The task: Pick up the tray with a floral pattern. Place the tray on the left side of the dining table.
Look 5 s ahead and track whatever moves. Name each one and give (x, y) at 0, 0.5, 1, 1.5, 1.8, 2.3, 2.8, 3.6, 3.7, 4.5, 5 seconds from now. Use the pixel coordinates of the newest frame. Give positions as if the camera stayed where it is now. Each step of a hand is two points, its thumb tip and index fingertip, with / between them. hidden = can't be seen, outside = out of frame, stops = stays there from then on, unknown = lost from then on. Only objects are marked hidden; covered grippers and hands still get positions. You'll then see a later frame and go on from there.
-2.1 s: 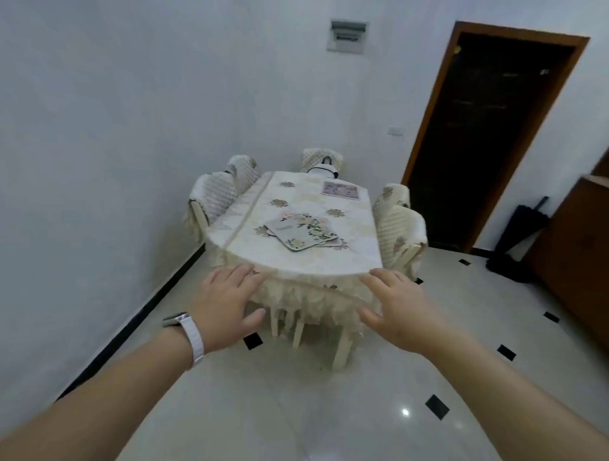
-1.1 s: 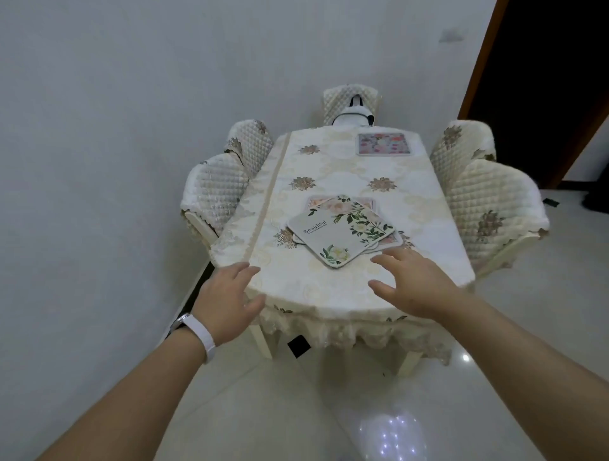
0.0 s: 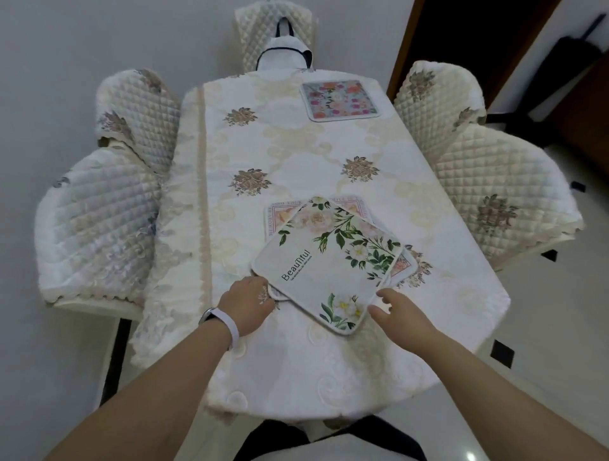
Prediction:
white floral tray with "Beautiful" text: (327, 263) (329, 262) (331, 261) (332, 259) (343, 259) (408, 262) (578, 308) outside outside outside outside
left hand: (271, 299)/(268, 286) (273, 259)/(265, 251) (280, 244)/(269, 238) (287, 235)/(283, 233) (296, 234)/(293, 232) (349, 238)/(345, 234) (526, 272)/(526, 267) outside outside outside outside
right hand: (368, 306)/(376, 290) (368, 292)/(380, 294) (374, 285)/(376, 283) (378, 279)/(377, 263) (396, 276)/(396, 261) (481, 295)/(482, 278) outside outside outside outside outside

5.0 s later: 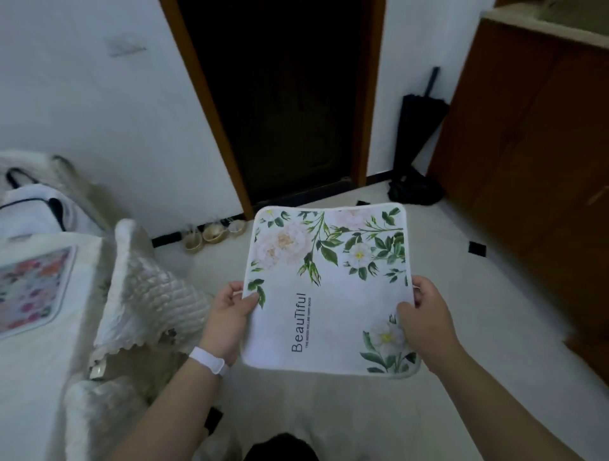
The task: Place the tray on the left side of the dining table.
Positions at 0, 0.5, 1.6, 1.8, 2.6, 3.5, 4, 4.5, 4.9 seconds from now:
white floral tray with "Beautiful" text: (329, 288) (262, 210) (182, 134) (169, 144) (65, 169) outside outside outside outside
left hand: (259, 296)/(254, 291) (211, 226)/(208, 223) (151, 151)/(147, 149) (138, 155)/(133, 155) (36, 194)/(33, 197) outside outside outside outside
right hand: (405, 306)/(399, 284) (313, 209)/(306, 194) (215, 119)/(205, 112) (199, 126)/(189, 121) (87, 143)/(74, 141) outside outside outside outside

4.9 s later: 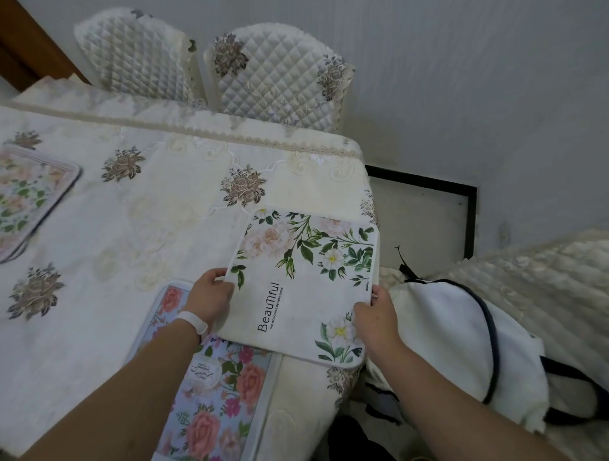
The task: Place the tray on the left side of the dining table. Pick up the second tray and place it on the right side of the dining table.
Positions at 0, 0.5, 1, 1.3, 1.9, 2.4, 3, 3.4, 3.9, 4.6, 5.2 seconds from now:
white floral tray with "Beautiful" text: (301, 283) (307, 289) (309, 289) (310, 287) (319, 285) stops
blue tray with pink roses: (211, 373) (211, 373) (211, 373) (211, 373) (203, 374) (200, 382) (158, 433) outside (117, 446) (109, 420) (128, 402)
left hand: (230, 287)/(234, 276) (235, 291)/(239, 278) (220, 305)/(219, 291) (207, 327)/(207, 315) (131, 383)/(130, 367) (114, 395)/(107, 386) outside outside outside (7, 434)/(9, 416) outside/(57, 447)
right hand: (360, 307)/(360, 287) (369, 316)/(370, 296) (374, 325)/(377, 308) (376, 328)/(378, 312) (279, 402)/(284, 381) (258, 412)/(269, 389) (223, 459)/(217, 449) (203, 453)/(197, 447) (194, 438)/(191, 432) outside outside

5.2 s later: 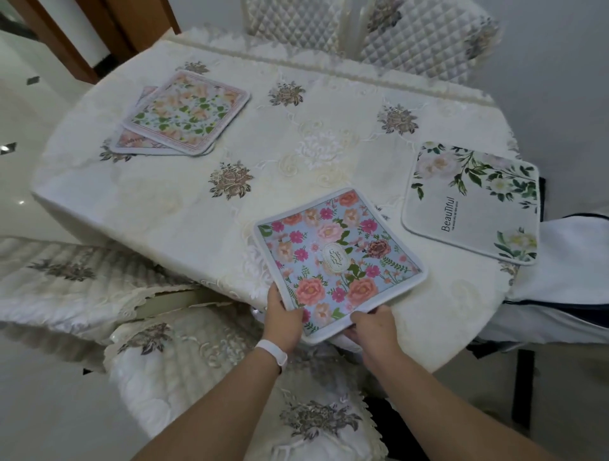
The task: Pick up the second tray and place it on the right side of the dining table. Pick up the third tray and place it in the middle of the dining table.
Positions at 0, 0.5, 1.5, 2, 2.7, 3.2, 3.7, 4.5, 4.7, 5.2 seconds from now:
blue tray with pink roses: (338, 259) (328, 256) (312, 257) (312, 256) (310, 258) (311, 258) (311, 246) stops
left hand: (303, 311)/(291, 280) (283, 299)/(279, 265) (251, 260)/(246, 236) (257, 295)/(249, 248) (252, 299)/(245, 253) (255, 301)/(245, 259) (235, 282)/(226, 259) outside outside outside
right hand: (352, 317)/(359, 307) (395, 267)/(393, 263) (362, 306)/(367, 300) (337, 326)/(359, 288) (325, 337)/(351, 291) (328, 340)/(349, 295) (323, 279)/(321, 261) outside outside outside

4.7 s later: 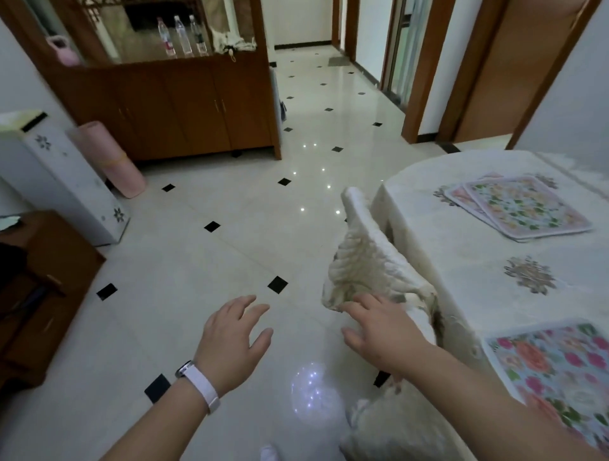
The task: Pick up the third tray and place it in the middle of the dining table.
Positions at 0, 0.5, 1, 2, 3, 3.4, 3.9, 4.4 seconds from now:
left hand: (267, 330)/(265, 312) (173, 268)/(182, 256) (194, 208)/(197, 206) (267, 119)/(276, 119) (358, 97)/(364, 99) (388, 103)/(395, 105) (432, 97)/(440, 101) (459, 109)/(468, 116)
right hand: (344, 328)/(344, 310) (234, 265)/(245, 256) (245, 203)/(249, 198) (296, 122)/(304, 120) (381, 108)/(389, 111) (408, 107)/(416, 115) (434, 107)/(444, 113) (451, 122)/(462, 129)

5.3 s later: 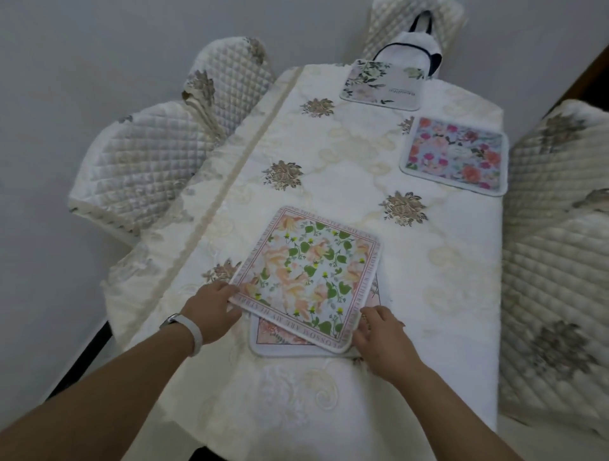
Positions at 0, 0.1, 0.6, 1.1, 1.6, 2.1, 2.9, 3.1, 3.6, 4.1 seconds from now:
pink-bordered tray with peach flowers and green leaves: (307, 276) (307, 275) (306, 273) (300, 268) (291, 263) (217, 260) outside outside outside (34, 127)
left hand: (239, 306)/(237, 289) (237, 301)/(233, 283) (254, 251)/(250, 248) (255, 248)/(256, 245) (235, 252)/(234, 248) (136, 276)/(138, 266) outside outside outside outside
right hand: (356, 329)/(357, 315) (355, 328)/(358, 315) (354, 291)/(364, 287) (345, 286)/(349, 281) (351, 281)/(349, 267) (280, 264)/(278, 251) outside outside outside (45, 109)/(48, 102)

